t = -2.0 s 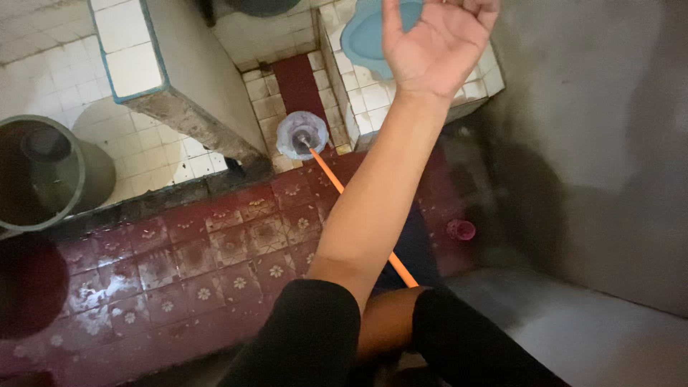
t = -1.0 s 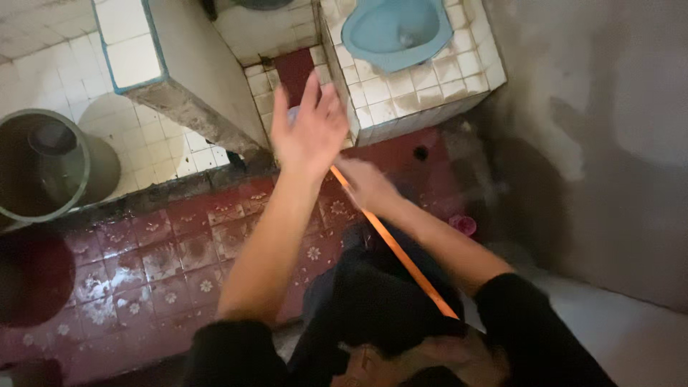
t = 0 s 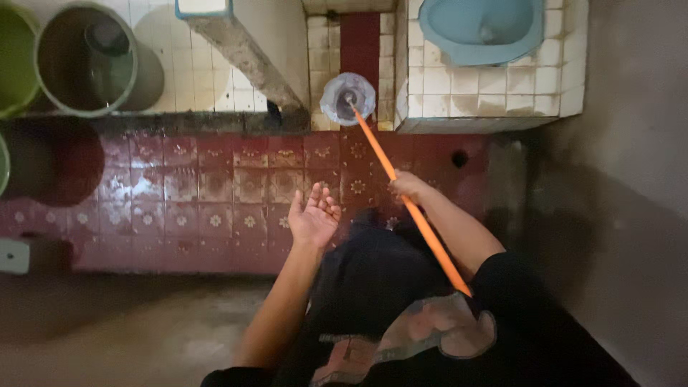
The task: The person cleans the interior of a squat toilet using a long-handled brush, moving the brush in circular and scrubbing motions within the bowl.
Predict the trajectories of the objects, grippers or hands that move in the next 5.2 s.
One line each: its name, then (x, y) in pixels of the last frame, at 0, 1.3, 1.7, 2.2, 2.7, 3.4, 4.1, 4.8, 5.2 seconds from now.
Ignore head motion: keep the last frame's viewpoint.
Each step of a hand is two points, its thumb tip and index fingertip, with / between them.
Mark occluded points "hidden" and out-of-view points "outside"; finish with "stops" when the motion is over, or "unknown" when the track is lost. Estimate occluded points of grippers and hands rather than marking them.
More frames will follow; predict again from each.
long orange-handled toilet brush: (409, 202) (406, 184) (402, 185) (392, 192) (395, 203) (385, 183) (452, 146) (525, 137) (465, 123)
left hand: (297, 190)/(315, 187) (301, 184)/(317, 176) (287, 181)/(304, 173) (269, 174)/(285, 168) (268, 172)/(284, 166) (266, 158)/(283, 152) (310, 168)/(295, 132) (332, 143)/(332, 122) (332, 143)/(334, 123)
right hand: (389, 180)/(387, 174) (405, 186)/(401, 179) (394, 184)/(393, 164) (393, 214)/(395, 191) (395, 218)/(398, 194) (396, 219)/(401, 191) (447, 139)/(446, 119) (517, 135)/(523, 120) (461, 141)/(467, 117)

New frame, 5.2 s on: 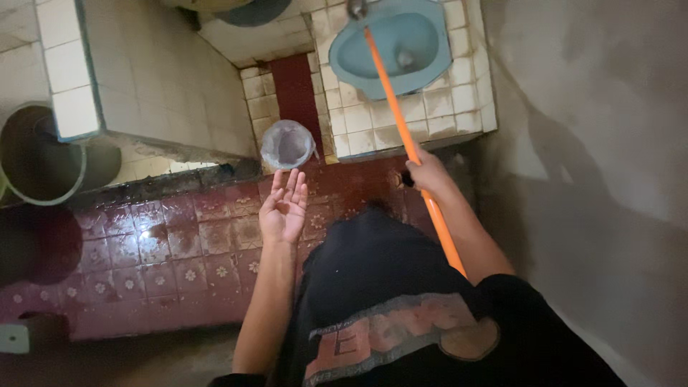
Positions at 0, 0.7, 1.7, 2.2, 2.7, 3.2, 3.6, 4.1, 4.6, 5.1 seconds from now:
long orange-handled toilet brush: (410, 145) (409, 148) (448, 173) (432, 254) (433, 260) (460, 184) (470, 140) (408, 144) (338, 174) (342, 180)
left hand: (280, 191)/(279, 170) (272, 181)/(273, 162) (281, 157)/(285, 134) (282, 192)/(294, 175) (262, 199)/(274, 184) (271, 186)/(283, 168) (281, 188)/(288, 171) (273, 194)/(281, 176) (226, 223)/(233, 205) (225, 224)/(232, 207)
right hand: (408, 163)/(410, 139) (402, 155)/(404, 130) (442, 166)/(453, 143) (421, 269)/(439, 247) (422, 282)/(442, 258) (449, 178)/(462, 155) (461, 135)/(473, 113) (405, 156)/(407, 132) (334, 179)/(335, 152) (340, 185)/(340, 162)

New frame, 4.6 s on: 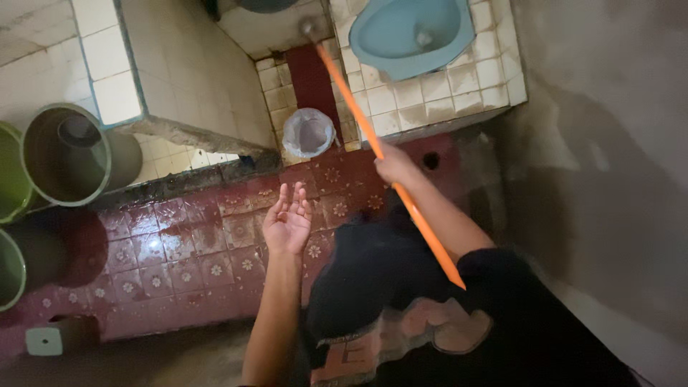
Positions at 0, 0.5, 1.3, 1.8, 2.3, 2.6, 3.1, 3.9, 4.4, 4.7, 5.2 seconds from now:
long orange-handled toilet brush: (382, 157) (386, 162) (451, 137) (465, 130) (469, 132) (428, 139) (470, 127) (394, 147) (379, 173) (389, 187) (402, 193)
left hand: (280, 202)/(284, 186) (279, 203)/(283, 188) (324, 170)/(332, 155) (331, 168)/(338, 153) (317, 172)/(324, 157) (317, 173)/(324, 159) (308, 173)/(314, 159) (302, 181)/(308, 165) (273, 221)/(275, 207) (275, 240)/(274, 227) (277, 239)/(277, 227)
right hand: (378, 161)/(378, 135) (385, 166)/(384, 144) (447, 152)/(451, 129) (461, 152)/(471, 127) (462, 156)/(471, 131) (428, 161)/(436, 131) (464, 146)/(474, 123) (394, 157)/(396, 133) (400, 197)/(394, 174) (398, 198)/(393, 177) (394, 195)/(392, 183)

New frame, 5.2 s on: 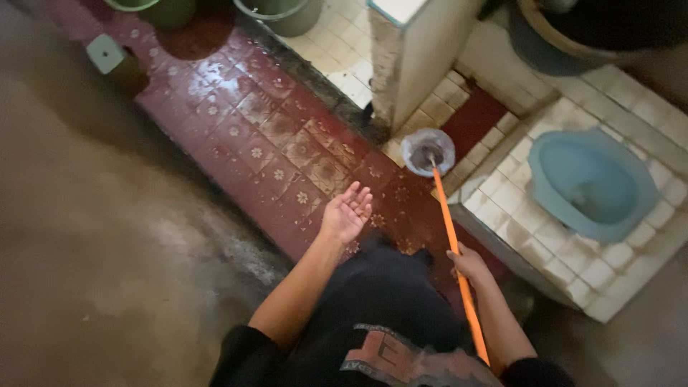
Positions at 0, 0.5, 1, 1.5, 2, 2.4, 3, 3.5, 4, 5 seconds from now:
long orange-handled toilet brush: (457, 258) (451, 260) (451, 260) (445, 264) (447, 258) (436, 263) (481, 291) (481, 330) outside (484, 347)
left hand: (348, 193)/(356, 184) (348, 192)/(359, 183) (343, 193)/(353, 184) (351, 190)/(361, 182) (365, 177)/(376, 170) (386, 173)/(399, 168) (390, 176)/(402, 171) (408, 194)/(420, 188) (420, 208)/(433, 202) (390, 186)/(401, 180)
right hand: (448, 252)/(452, 243) (486, 252)/(481, 256) (473, 252)/(462, 267) (436, 255)/(433, 260) (439, 275)/(442, 262) (427, 281)/(440, 265) (456, 325)/(482, 306) (470, 365)/(486, 346) outside (472, 373)/(494, 356)

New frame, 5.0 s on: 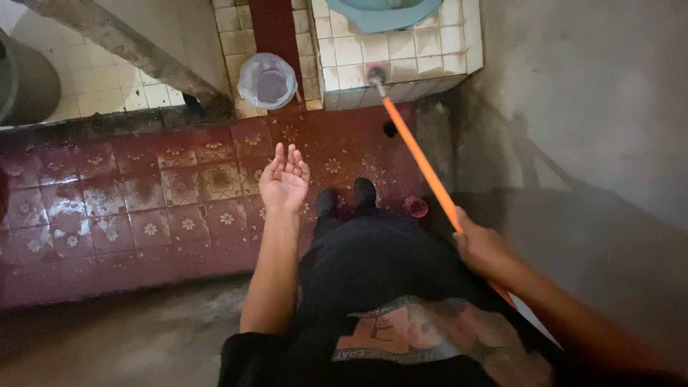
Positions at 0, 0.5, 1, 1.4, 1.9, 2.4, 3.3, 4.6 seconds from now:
long orange-handled toilet brush: (449, 209) (409, 202) (458, 178) (468, 166) (484, 160) (453, 151) (485, 156) (440, 198)
left hand: (275, 160)/(280, 145) (262, 162)/(265, 148) (278, 159)/(282, 146) (301, 146)/(305, 132) (311, 158)/(318, 145) (271, 202)/(291, 184) (301, 135)/(320, 121) (287, 129)/(308, 123)
right hand: (457, 234)/(461, 206) (417, 228)/(419, 199) (457, 184)/(474, 176) (514, 163)/(502, 164) (483, 169)/(482, 155) (453, 170)/(454, 153) (477, 163)/(477, 149) (433, 228)/(439, 211)

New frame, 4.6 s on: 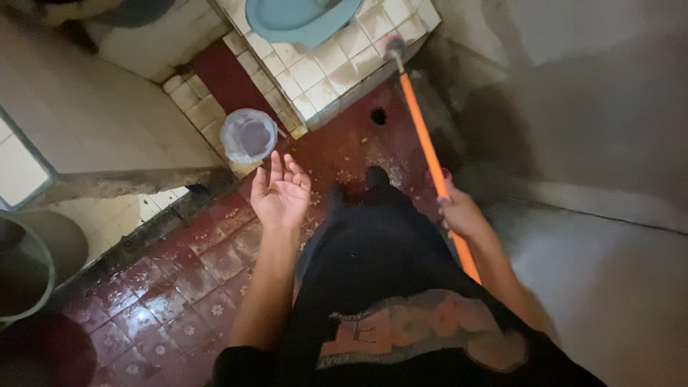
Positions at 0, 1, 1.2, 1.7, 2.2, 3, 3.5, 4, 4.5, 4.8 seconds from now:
long orange-handled toilet brush: (434, 167) (438, 85) (439, 82) (449, 116) (450, 80) (435, 29) (361, 66) (297, 126) (318, 167) (328, 180)
left hand: (258, 170)/(273, 156) (273, 143)/(288, 129) (281, 135)/(296, 122) (296, 120)/(313, 110) (273, 140)/(287, 127) (283, 146)/(295, 127) (226, 219)/(239, 201) (190, 218)/(200, 200) (151, 223)/(161, 192) (159, 243)/(170, 214)
right hand: (438, 199)/(440, 179) (437, 75)/(431, 69) (442, 82)/(437, 83) (455, 164)/(458, 142) (458, 95)/(456, 80) (439, 21)/(434, 13) (367, 70)/(363, 57) (307, 134)/(299, 117) (324, 179)/(314, 159) (322, 186)/(316, 169)

